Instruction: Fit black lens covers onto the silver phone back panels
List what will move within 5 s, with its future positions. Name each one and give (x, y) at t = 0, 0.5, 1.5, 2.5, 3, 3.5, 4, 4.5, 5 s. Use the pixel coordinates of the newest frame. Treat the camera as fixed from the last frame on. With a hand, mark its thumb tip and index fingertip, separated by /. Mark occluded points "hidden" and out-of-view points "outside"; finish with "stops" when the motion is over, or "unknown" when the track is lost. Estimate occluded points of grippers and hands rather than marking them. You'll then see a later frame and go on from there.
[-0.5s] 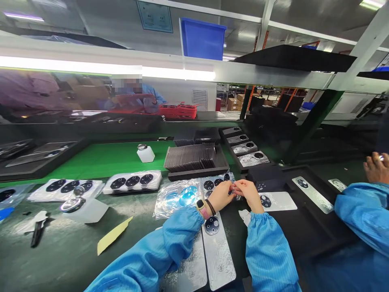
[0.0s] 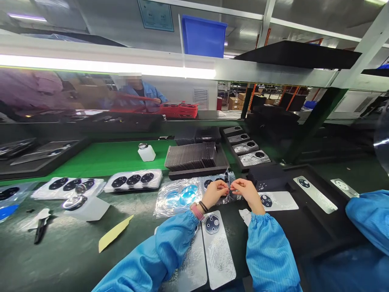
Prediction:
left hand: (231, 187)/(230, 186) (232, 188)/(231, 186) (232, 185)/(230, 184) (231, 185)/(230, 184) (235, 183)/(234, 182) (237, 184)/(235, 182) (234, 184)/(233, 183) (226, 185)/(223, 184) (233, 178)/(230, 175)
right hand: (227, 183)/(231, 186) (225, 186)/(229, 188) (224, 183)/(230, 187) (224, 186)/(229, 190) (242, 188)/(238, 189) (244, 190)/(236, 187) (243, 194)/(235, 191) (239, 191)/(234, 188) (232, 197)/(229, 176)

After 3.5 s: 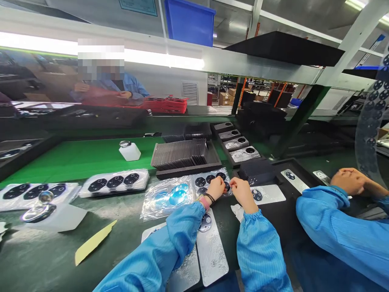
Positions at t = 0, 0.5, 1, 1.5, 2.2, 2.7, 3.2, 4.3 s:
clear plastic protective sheet: (213, 184) (212, 185) (211, 183) (212, 180) (209, 180) (205, 185) (186, 190) (172, 194)
left hand: (228, 180)/(226, 179) (225, 181)/(224, 179) (217, 182)/(215, 180) (224, 175)/(222, 171) (221, 178)/(220, 174) (210, 179)/(208, 172) (172, 186)/(180, 173) (148, 198)/(155, 183)
right hand: (235, 185)/(227, 184) (234, 190)/(226, 188) (231, 187)/(226, 184) (224, 194)/(221, 173) (221, 195)/(221, 172) (216, 200)/(220, 174) stops

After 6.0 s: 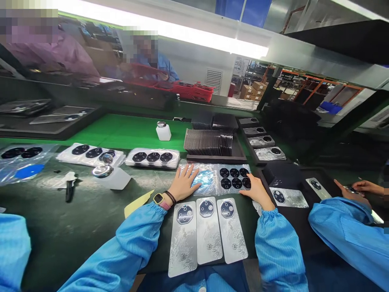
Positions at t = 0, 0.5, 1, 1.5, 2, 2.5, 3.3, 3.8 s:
left hand: (199, 182)/(198, 168) (228, 237)/(236, 228) (232, 267)/(242, 248) (234, 274)/(241, 249) (231, 265)/(241, 249) (227, 260)/(239, 249) (230, 257)/(237, 249) (221, 260)/(238, 247)
right hand: (239, 189)/(242, 174) (225, 201)/(224, 204) (226, 198)/(225, 204) (227, 198)/(224, 203) (227, 198)/(222, 203) (230, 201)/(220, 203) (227, 198)/(221, 203) (227, 198)/(223, 202)

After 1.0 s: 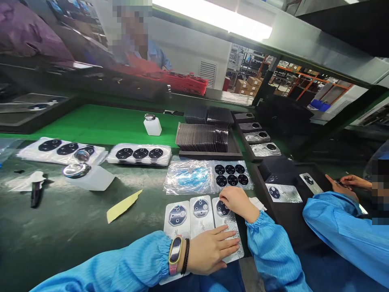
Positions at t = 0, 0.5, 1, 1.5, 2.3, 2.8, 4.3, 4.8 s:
left hand: (229, 268)/(239, 248) (231, 276)/(238, 248) (228, 266)/(238, 248) (223, 261)/(236, 248) (227, 258)/(233, 248) (217, 263)/(235, 247) (227, 263)/(235, 246) (229, 270)/(238, 247)
right hand: (222, 197)/(221, 203) (223, 197)/(220, 202) (223, 197)/(218, 202) (227, 199)/(216, 202) (224, 196)/(217, 202) (223, 197)/(219, 201) (227, 203)/(216, 205) (228, 203)/(218, 206)

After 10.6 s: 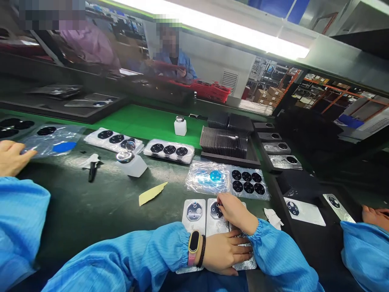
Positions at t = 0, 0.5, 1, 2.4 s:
round blue adhesive backing film: (216, 211) (216, 211) (216, 210) (216, 180)
left hand: (239, 275)/(250, 256) (238, 266)/(250, 255) (239, 270)/(249, 254) (237, 275)/(251, 256)
right hand: (220, 205)/(216, 206) (223, 203)/(217, 204) (222, 208)/(214, 211) (218, 178)/(215, 180)

